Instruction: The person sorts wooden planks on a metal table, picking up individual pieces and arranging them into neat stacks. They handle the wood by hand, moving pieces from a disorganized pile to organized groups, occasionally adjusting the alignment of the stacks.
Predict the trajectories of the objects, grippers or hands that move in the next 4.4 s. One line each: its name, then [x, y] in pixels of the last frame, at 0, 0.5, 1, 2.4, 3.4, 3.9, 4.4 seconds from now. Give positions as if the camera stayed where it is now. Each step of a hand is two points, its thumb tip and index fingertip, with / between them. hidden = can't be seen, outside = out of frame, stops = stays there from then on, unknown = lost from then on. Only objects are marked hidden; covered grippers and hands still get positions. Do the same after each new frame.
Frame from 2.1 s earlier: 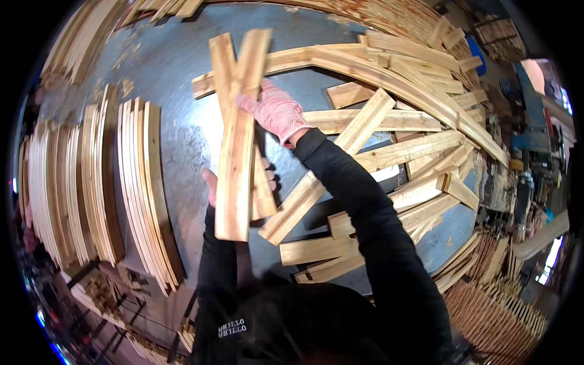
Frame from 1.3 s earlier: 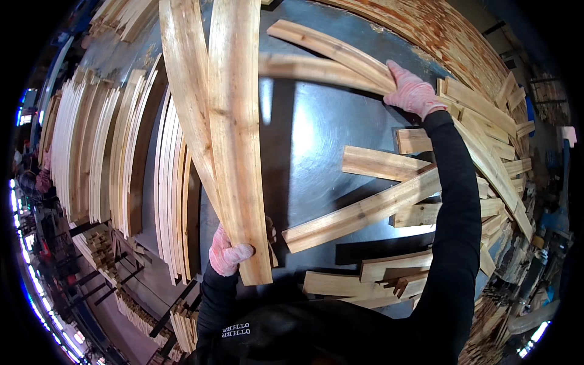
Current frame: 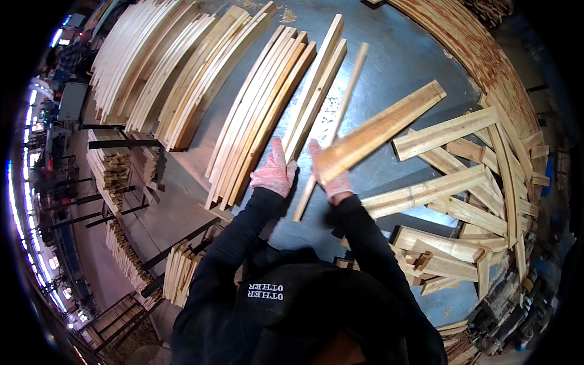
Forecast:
wooden plank: [310, 87] [296, 94] hidden hidden hidden hidden hidden
wooden plank: [319, 96] [304, 97] hidden hidden hidden hidden hidden
wooden plank: [383, 130] [393, 115] [298, 68] hidden hidden hidden hidden
wooden plank: [336, 123] [311, 99] hidden hidden hidden hidden hidden
bundle of wooden planks: [208, 73] [208, 73] [210, 68] [240, 80] [89, 201] [108, 197] [123, 190]
bundle of pale wooden planks: [255, 114] [261, 109] [258, 102] [258, 102] hidden hidden hidden
left hand: [293, 163]/[271, 138] [279, 171]/[263, 145] [204, 127]/[174, 107] [200, 104]/[206, 82] [85, 216]/[81, 217] [104, 207]/[103, 206] [116, 199]/[117, 203]
right hand: [309, 146]/[315, 148] [362, 156]/[353, 148] [276, 157]/[287, 135] [198, 115]/[216, 105] [86, 211]/[86, 194] [105, 205]/[109, 194] [105, 210]/[105, 202]

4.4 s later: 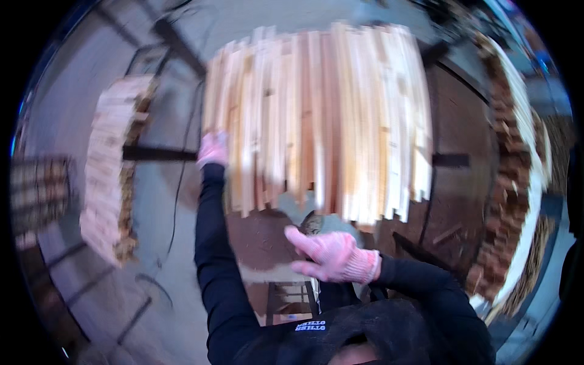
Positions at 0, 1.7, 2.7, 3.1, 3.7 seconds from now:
bundle of pale wooden planks: hidden [478, 335] [479, 298] stops
wooden plank: hidden outside outside [463, 363] [459, 343]
wooden plank: hidden hidden [459, 363] [459, 363] [470, 321]
left hand: [222, 133]/[208, 133] [484, 328]/[484, 322] [443, 344]/[456, 332] [442, 359]/[439, 355] [432, 355]/[431, 353]
right hand: [297, 269]/[293, 230] [479, 344]/[481, 334] [431, 355]/[432, 361] [459, 353]/[466, 353] [463, 341]/[470, 336]

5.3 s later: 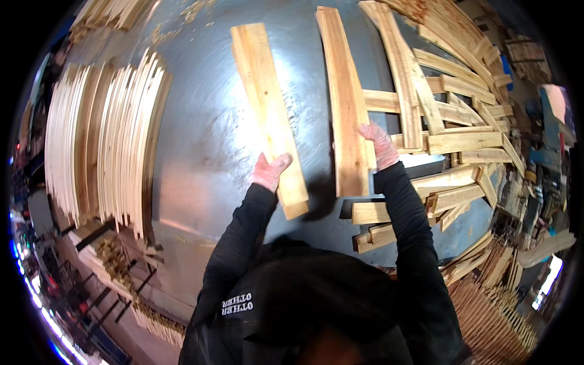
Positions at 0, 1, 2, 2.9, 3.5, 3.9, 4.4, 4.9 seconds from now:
wooden plank: [267, 119] [212, 99] hidden hidden [201, 136] stops
wooden plank: [265, 105] [225, 97] hidden hidden [211, 133] stops
wooden plank: [345, 100] [327, 129] [432, 315] hidden hidden hidden hidden hidden
reddish knotty plank: hidden hidden hidden hidden [335, 78] [285, 87] [282, 95] [239, 134]
wooden plank: [399, 68] [399, 68] [399, 68] [399, 68] [399, 68] [322, 47] [335, 94] [309, 116]
wooden plank: hidden hidden hidden hidden [392, 117] [392, 117] [389, 118] [329, 128]
left hand: [287, 156]/[281, 148] [235, 175]/[209, 138] [397, 208]/[404, 193] [343, 180]/[331, 156] [306, 150]/[313, 147] [301, 147]/[307, 140] [314, 164]/[309, 148] [292, 210]/[271, 192]
right hand: [356, 127]/[347, 119] [335, 183]/[345, 167] [402, 303]/[406, 307] [442, 281]/[447, 281] [351, 137]/[362, 125] [344, 104]/[359, 78] [355, 145]/[387, 127] [313, 143]/[333, 136]

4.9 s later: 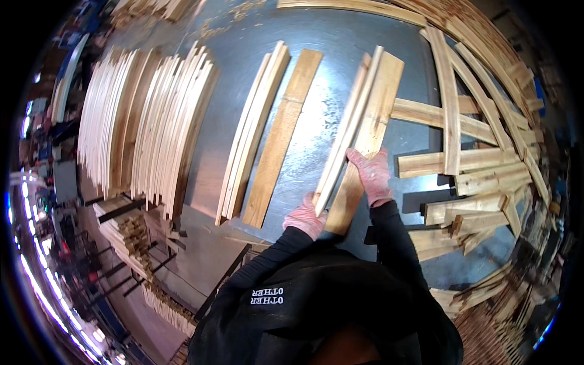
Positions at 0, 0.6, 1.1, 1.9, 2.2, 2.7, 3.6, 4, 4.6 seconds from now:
bundle of pale wooden planks: [173, 128] [173, 128] [173, 128] [173, 128] [173, 128] [194, 118] [184, 131] stops
reddish knotty plank: [283, 132] [286, 122] [233, 135] [241, 108] hidden hidden hidden hidden hidden
wooden plank: [351, 123] [349, 140] [302, 128] [257, 105] hidden hidden hidden hidden hidden
wooden plank: [370, 137] [368, 139] [340, 135] [298, 141] [285, 95] [302, 123] [302, 123] [302, 123] hidden
wooden plank: [351, 5] [351, 5] [351, 5] [351, 5] [351, 5] [343, 7] [366, 119] [351, 110] [338, 122]
left hand: [325, 212]/[307, 193] [287, 183]/[259, 161] [304, 177]/[287, 163] [267, 174]/[228, 145] [284, 132]/[263, 94] [171, 136]/[158, 131] [263, 174]/[231, 141] [260, 177]/[230, 150] [185, 160]/[171, 158]
right hand: [352, 150]/[372, 145] [347, 164]/[383, 141] [332, 146]/[323, 142] [269, 179]/[278, 168] [342, 113]/[326, 96] [380, 21]/[380, 1] [356, 117]/[351, 114] [342, 118]/[344, 114] [323, 132]/[325, 129]

